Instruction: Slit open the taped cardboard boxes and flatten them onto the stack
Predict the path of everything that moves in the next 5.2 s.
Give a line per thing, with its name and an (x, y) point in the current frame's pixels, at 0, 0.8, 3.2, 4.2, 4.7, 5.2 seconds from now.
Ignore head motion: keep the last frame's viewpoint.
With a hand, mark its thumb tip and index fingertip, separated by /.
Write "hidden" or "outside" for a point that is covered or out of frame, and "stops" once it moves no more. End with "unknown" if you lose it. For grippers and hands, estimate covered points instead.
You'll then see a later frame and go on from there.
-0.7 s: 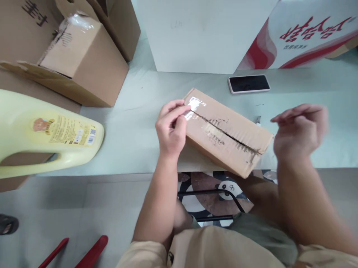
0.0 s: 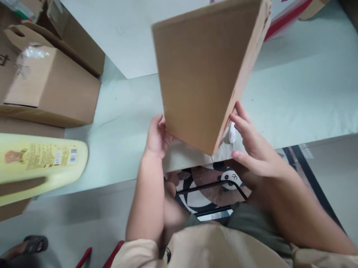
small taped cardboard box: (207, 74) (188, 124) (190, 126) stops
white utility knife: (232, 132) (232, 132) (262, 187) (251, 184) (271, 192) (266, 190)
right hand: (229, 154)/(227, 114) (226, 153)/(215, 144) (237, 183)/(240, 189) (223, 179)/(237, 184) (241, 187)/(250, 193) (236, 185)/(246, 191)

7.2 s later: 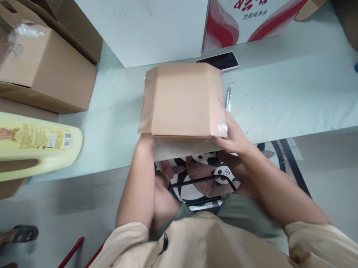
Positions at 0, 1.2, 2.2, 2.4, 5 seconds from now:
small taped cardboard box: (182, 102) (193, 106) (209, 88) (211, 88) (181, 105)
right hand: (209, 140)/(206, 117) (193, 155)/(193, 146) (242, 107)/(236, 108) (244, 106)/(238, 106) (252, 104)/(238, 106)

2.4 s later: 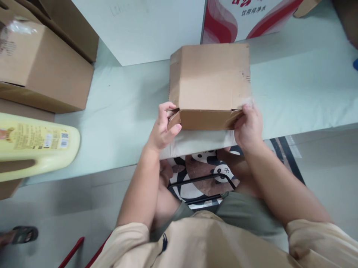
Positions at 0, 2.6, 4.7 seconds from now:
small taped cardboard box: (209, 86) (179, 104) hidden
right hand: (243, 104)/(236, 104) (250, 101)/(237, 104) (299, 41)/(299, 39)

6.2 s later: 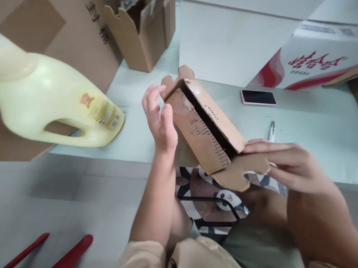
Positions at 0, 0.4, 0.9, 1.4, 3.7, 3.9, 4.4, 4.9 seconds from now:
cardboard box with notched flaps: (204, 130) (247, 134) (258, 134) (250, 125) (245, 131) (224, 109) (255, 86) (255, 120)
left hand: (164, 103)/(165, 89) (226, 105)/(216, 110) (218, 104)/(215, 102) (220, 109)/(211, 114) (209, 110)/(219, 106) (184, 104)/(191, 96) (207, 104)/(213, 112) (214, 115)/(206, 115)
right hand: (259, 163)/(248, 169) (296, 169)/(279, 171) (291, 165)/(284, 170) (276, 153)/(266, 146) outside/(355, 177) (282, 129)/(273, 135) (268, 147)/(274, 119) (284, 138)/(272, 139)

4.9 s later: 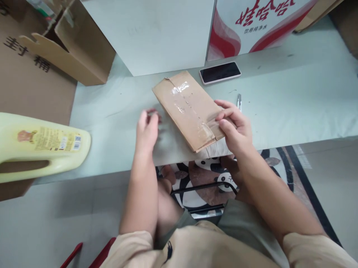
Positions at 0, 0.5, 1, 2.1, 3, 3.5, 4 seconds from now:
cardboard box with notched flaps: (189, 110) (180, 118) (181, 118) (183, 120) (187, 121) (188, 120) (197, 123)
white utility knife: (239, 104) (239, 104) (239, 104) (239, 104) (239, 104) (235, 114) (203, 105)
left hand: (160, 113)/(159, 114) (167, 115)/(160, 100) (165, 113)/(163, 106) (165, 114)/(165, 100) (161, 118)/(165, 102) (163, 115)/(160, 96) (182, 122)/(179, 99)
right hand: (219, 121)/(214, 124) (211, 130)/(205, 131) (212, 130)/(206, 131) (216, 129)/(206, 130) (231, 122)/(219, 116) (235, 123)/(233, 117) (208, 139)/(204, 111)

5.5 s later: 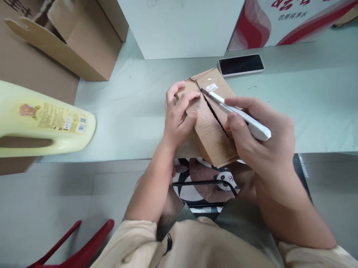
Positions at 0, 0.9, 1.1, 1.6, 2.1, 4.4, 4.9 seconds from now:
cardboard box with notched flaps: (210, 119) (211, 119) (208, 120) (203, 122) (201, 122) (217, 121) hidden
white utility knife: (238, 113) (266, 124) (266, 131) (256, 125) (241, 119) (263, 100) (253, 103)
left hand: (197, 112)/(198, 96) (194, 119)/(193, 87) (193, 121)/(190, 85) (188, 116)/(181, 97) (183, 122)/(176, 100) (197, 115)/(185, 80) unknown
right hand: (230, 114)/(222, 108) (250, 119)/(233, 114) (248, 129)/(232, 122) (244, 120)/(229, 117) (228, 120)/(218, 115) (249, 112)/(250, 105) (240, 124)/(233, 127)

